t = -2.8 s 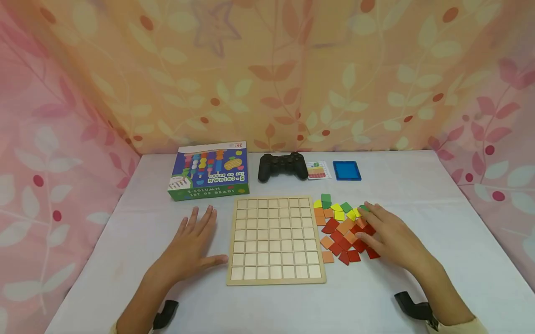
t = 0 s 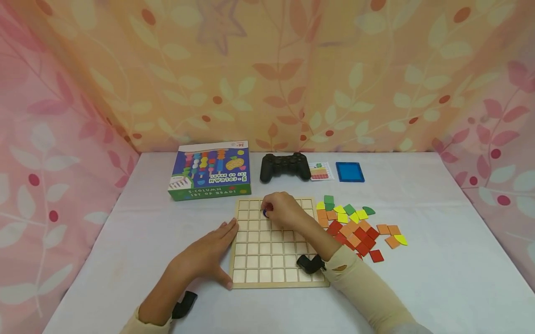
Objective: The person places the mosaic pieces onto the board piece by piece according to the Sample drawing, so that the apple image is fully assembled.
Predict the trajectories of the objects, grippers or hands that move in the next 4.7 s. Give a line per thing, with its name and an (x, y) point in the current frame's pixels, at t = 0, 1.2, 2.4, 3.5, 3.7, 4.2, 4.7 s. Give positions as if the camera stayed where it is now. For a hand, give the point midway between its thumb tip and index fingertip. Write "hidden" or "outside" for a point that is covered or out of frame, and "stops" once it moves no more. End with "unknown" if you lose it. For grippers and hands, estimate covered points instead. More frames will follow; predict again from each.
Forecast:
green quarter-circle tile: (329, 206) (329, 206) (329, 206) (333, 197) stops
green square tile: (329, 199) (329, 199) (328, 199) (322, 190) stops
right hand: (263, 213) (265, 212) (326, 200) (335, 199) (331, 198) (326, 202) (324, 201)

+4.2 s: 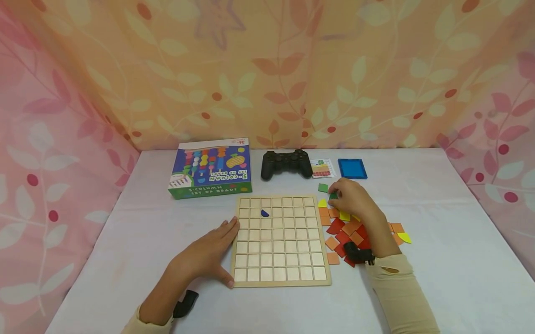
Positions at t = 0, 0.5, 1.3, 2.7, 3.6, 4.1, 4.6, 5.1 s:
green quarter-circle tile: (334, 195) (335, 193) (284, 198) (277, 203) stops
green square tile: (323, 187) (323, 187) (323, 187) hidden (324, 188) (308, 191) (291, 200) (287, 202)
right hand: (328, 200) (325, 199) (277, 202) (294, 198) (322, 190) (305, 192) (289, 201) (285, 202)

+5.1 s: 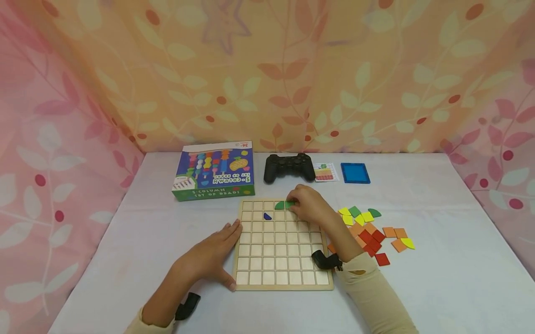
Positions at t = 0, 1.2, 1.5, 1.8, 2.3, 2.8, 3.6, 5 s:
green quarter-circle tile: (374, 212) (373, 212) (373, 212) (373, 211) (372, 205) (352, 197) (310, 202) (290, 212)
right hand: (288, 205) (376, 217) (373, 217) (371, 216) (367, 207) (350, 199) (311, 203) (276, 211)

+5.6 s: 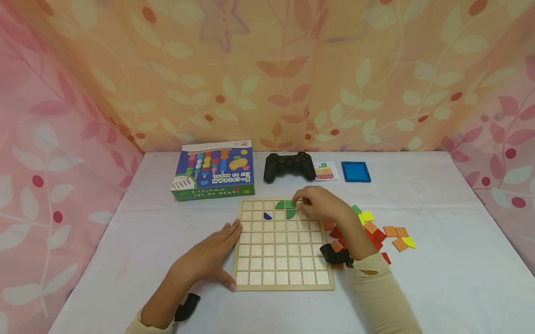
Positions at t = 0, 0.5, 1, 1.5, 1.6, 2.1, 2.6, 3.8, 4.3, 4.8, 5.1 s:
green square tile: (356, 209) (354, 210) (353, 207) (335, 197) (329, 197) (300, 205) (281, 213) stops
right hand: (296, 206) (353, 211) (353, 207) (335, 198) (330, 197) (300, 203) (281, 213) (274, 219) (298, 208) (328, 203) (324, 206)

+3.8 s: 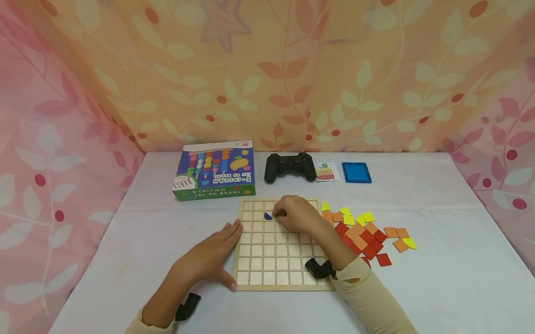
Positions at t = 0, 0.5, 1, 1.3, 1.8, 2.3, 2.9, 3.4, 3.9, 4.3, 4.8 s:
yellow quarter-circle tile: (326, 207) (326, 207) (326, 207) (325, 206) (326, 204) (327, 207) (329, 208) (313, 205) (271, 217) (248, 224) (246, 226)
right hand: (274, 219) (299, 208) (328, 203) (325, 206) (326, 207) (325, 208) (327, 211) (311, 206) (270, 216) (248, 223) (245, 228)

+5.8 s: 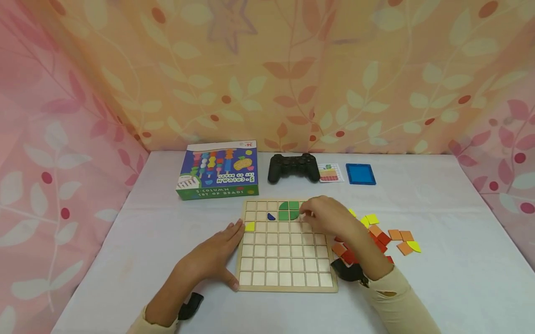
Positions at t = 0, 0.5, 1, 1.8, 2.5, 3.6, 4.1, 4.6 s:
yellow square tile: (353, 222) (353, 222) (354, 214) (354, 209) (300, 210) (260, 225) stops
yellow quarter-circle tile: (352, 212) (352, 212) (349, 208) (349, 205) (349, 205) (349, 205) (347, 203) (346, 202)
right hand: (301, 220) (349, 217) (349, 215) (350, 214) (294, 215) (258, 226) (324, 202) (341, 205)

